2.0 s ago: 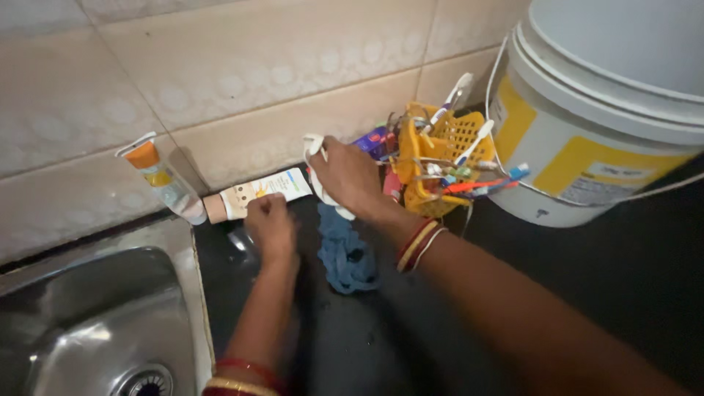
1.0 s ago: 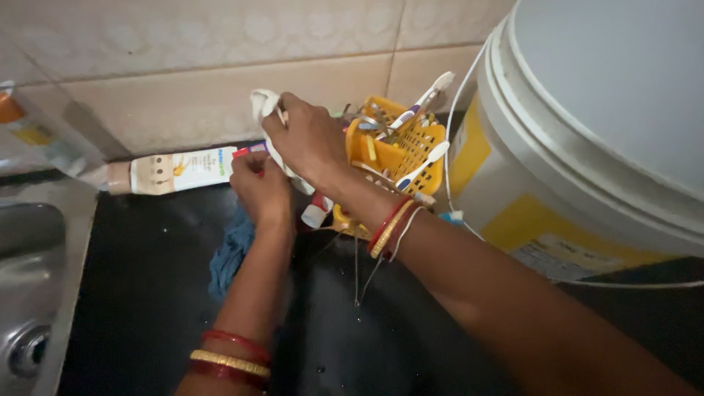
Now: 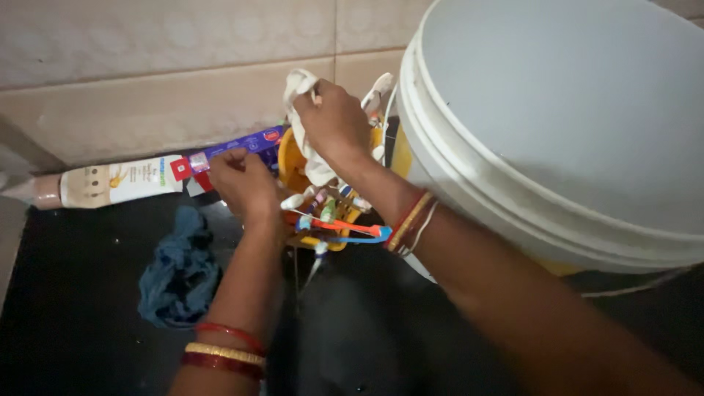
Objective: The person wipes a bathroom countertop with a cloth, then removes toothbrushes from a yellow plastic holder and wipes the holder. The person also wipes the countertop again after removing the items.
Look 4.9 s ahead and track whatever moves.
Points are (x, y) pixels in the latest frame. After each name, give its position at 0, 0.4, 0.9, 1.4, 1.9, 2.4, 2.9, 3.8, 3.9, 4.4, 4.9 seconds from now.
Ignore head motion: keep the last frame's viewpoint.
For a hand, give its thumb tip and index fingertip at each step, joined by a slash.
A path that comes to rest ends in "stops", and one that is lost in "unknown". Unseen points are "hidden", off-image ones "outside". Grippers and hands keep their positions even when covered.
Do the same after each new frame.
stained white cloth: (306, 130) (366, 130) (389, 125) (297, 110) (269, 138) (275, 142) (246, 145) outside outside outside outside
red Colgate toothpaste tube: (223, 219) (223, 219) (223, 219) (223, 219) (223, 219) (223, 219) (187, 234) (71, 146) (48, 147) outside outside
yellow plastic holder with toothbrushes: (324, 181) (354, 181) (377, 171) (365, 191) stops
left hand: (249, 155)/(240, 155) (296, 156)/(290, 159) (320, 150)/(319, 156) (287, 156)/(275, 153) (280, 208)/(260, 193) (262, 197)/(239, 180) (217, 201)/(209, 187) (28, 159)/(70, 133) outside/(49, 132) outside outside
right hand: (297, 90)/(309, 91) (360, 97)/(377, 96) (385, 88)/(397, 91) (286, 95)/(301, 90) (262, 129)/(278, 119) (273, 137)/(287, 130) (240, 139)/(254, 131) (51, 207)/(30, 160) (35, 205)/(5, 162) (14, 125)/(31, 90) outside

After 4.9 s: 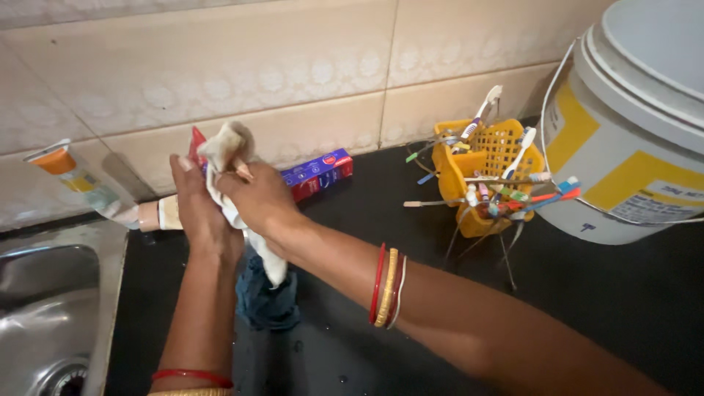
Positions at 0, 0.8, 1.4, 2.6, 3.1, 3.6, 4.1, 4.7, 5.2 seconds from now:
stained white cloth: (229, 181) (172, 111) (175, 67) (187, 88) (198, 48) (161, 149) (160, 194) (164, 196) (250, 178)
red Colgate toothpaste tube: (200, 152) (166, 187) (167, 163) (176, 162) (166, 142) (122, 94) (135, 136) (137, 137) (164, 175)
left hand: (180, 168)/(188, 151) (154, 142)/(186, 125) (162, 123)/(190, 102) (155, 111)/(198, 87) (180, 112)/(208, 96) (138, 142)/(162, 123) (133, 157)/(166, 135) (133, 159)/(176, 145) (161, 163)/(192, 161)
right hand: (215, 178)/(215, 176) (172, 139)/(182, 125) (181, 77)/(197, 67) (192, 111)/(197, 97) (192, 67)/(202, 65) (163, 175)/(181, 145) (180, 202)/(157, 159) (169, 198)/(158, 152) (251, 168)/(260, 169)

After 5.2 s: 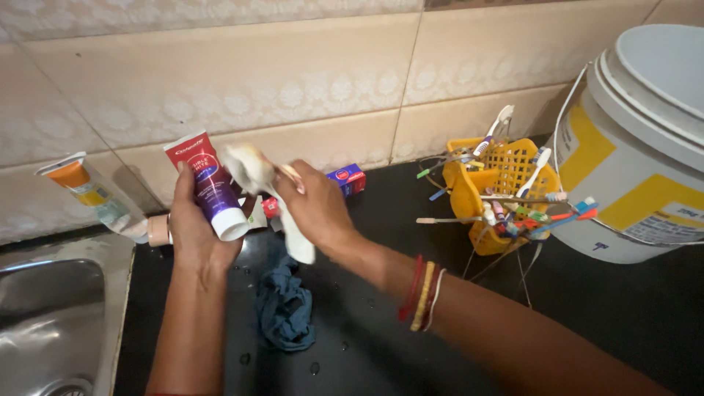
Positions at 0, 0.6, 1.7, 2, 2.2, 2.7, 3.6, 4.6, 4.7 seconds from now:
stained white cloth: (264, 187) (334, 251) stops
red Colgate toothpaste tube: (207, 185) (197, 187) (292, 188) (301, 182) (309, 175) (303, 172) (305, 157) (307, 150) (307, 150)
red and purple toothpaste box: (341, 181) (341, 181) (341, 181) (341, 181) (341, 181) (323, 171) (354, 150) stops
left hand: (182, 171)/(212, 169) (194, 183)/(190, 175) (290, 231)/(283, 216) (298, 222)/(290, 210) (304, 214)/(287, 201) (306, 206)/(289, 198) (303, 193)/(288, 184) (296, 189)/(276, 186) (295, 180)/(281, 180)
right hand: (274, 178)/(281, 179) (262, 224)/(255, 207) (296, 219)/(295, 197) (303, 211)/(302, 191) (313, 203)/(310, 184) (336, 184)/(317, 156) (376, 173)/(381, 151) (365, 175)/(377, 157) (361, 179)/(368, 160)

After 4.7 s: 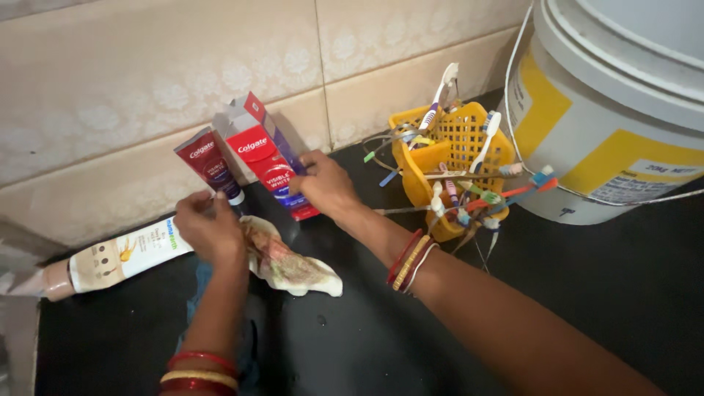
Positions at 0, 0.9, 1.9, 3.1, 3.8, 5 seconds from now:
red and purple toothpaste box: (271, 157) (273, 187) (298, 193) (301, 194) (314, 150) (296, 175)
left hand: (220, 196)/(205, 198) (273, 183)/(231, 161) (289, 163)/(263, 143) (259, 154)/(266, 141) (273, 188)/(248, 191) (286, 203)/(248, 198)
right hand: (292, 187)/(303, 162) (259, 144)/(254, 126) (283, 141)/(267, 133) (283, 155)/(269, 130) (350, 117)/(346, 114) (339, 167)/(336, 162)

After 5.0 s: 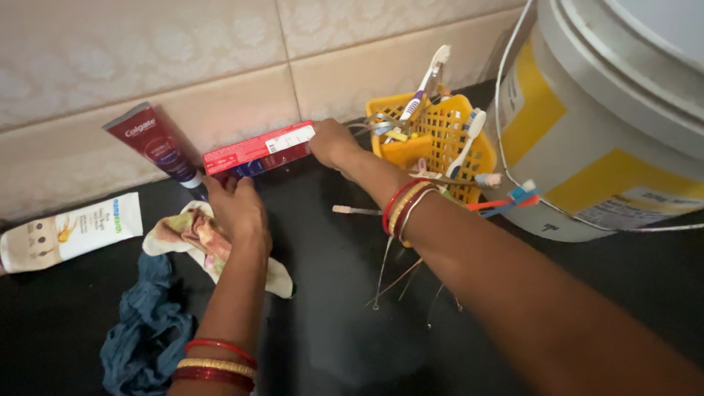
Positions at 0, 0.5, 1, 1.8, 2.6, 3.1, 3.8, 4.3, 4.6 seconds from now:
yellow plastic holder with toothbrushes: (431, 148) (431, 148) (431, 148) (422, 185) (254, 272) (221, 297) (231, 287) stops
blue cloth: (146, 330) (146, 330) (146, 330) (146, 330) (146, 330) (144, 334) (140, 339) (52, 381) (43, 380)
left hand: (248, 181)/(207, 173) (257, 182)/(234, 160) (307, 164)/(287, 157) (390, 194)/(366, 181) (211, 255)/(203, 246) (181, 302)/(143, 282) (122, 304)/(117, 292) outside/(22, 273) outside
right hand: (312, 144)/(310, 138) (317, 138)/(309, 124) (319, 127)/(311, 110) (361, 118)/(333, 118) (222, 192)/(198, 199) (183, 195)/(154, 190) (91, 244)/(76, 237) (9, 363)/outside outside

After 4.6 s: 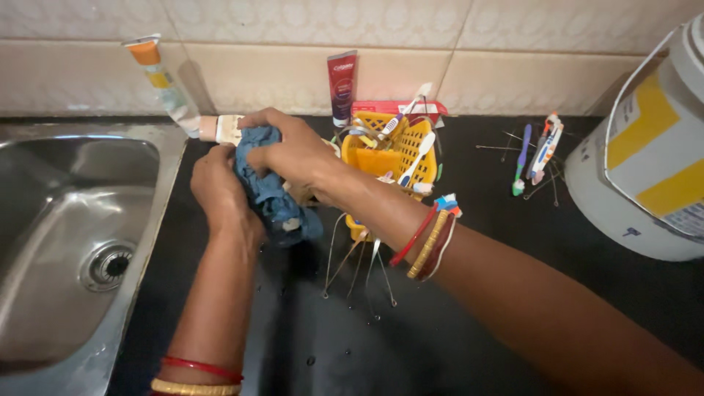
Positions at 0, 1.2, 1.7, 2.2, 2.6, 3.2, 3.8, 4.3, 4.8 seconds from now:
yellow plastic holder with toothbrushes: (387, 167) (387, 167) (387, 167) (387, 167) (387, 167) (387, 167) (387, 167) (373, 156) (363, 156)
blue cloth: (273, 187) (352, 285) (410, 306) (492, 317) (546, 299) (556, 252) (596, 225) stops
left hand: (224, 144)/(235, 143) (287, 274)/(302, 256) (348, 289)/(351, 268) (424, 289)/(423, 271) (497, 274)/(491, 274) (542, 238)/(548, 232) (413, 240)/(418, 229) (349, 206)/(349, 205) (341, 192)/(334, 202)
right hand: (257, 166)/(245, 129) (323, 278)/(298, 258) (388, 283)/(353, 282) (477, 288)/(445, 290) (528, 268)/(501, 274) (549, 224)/(542, 218) (431, 238)/(416, 233) (377, 207)/(361, 194) (380, 200)/(374, 196)

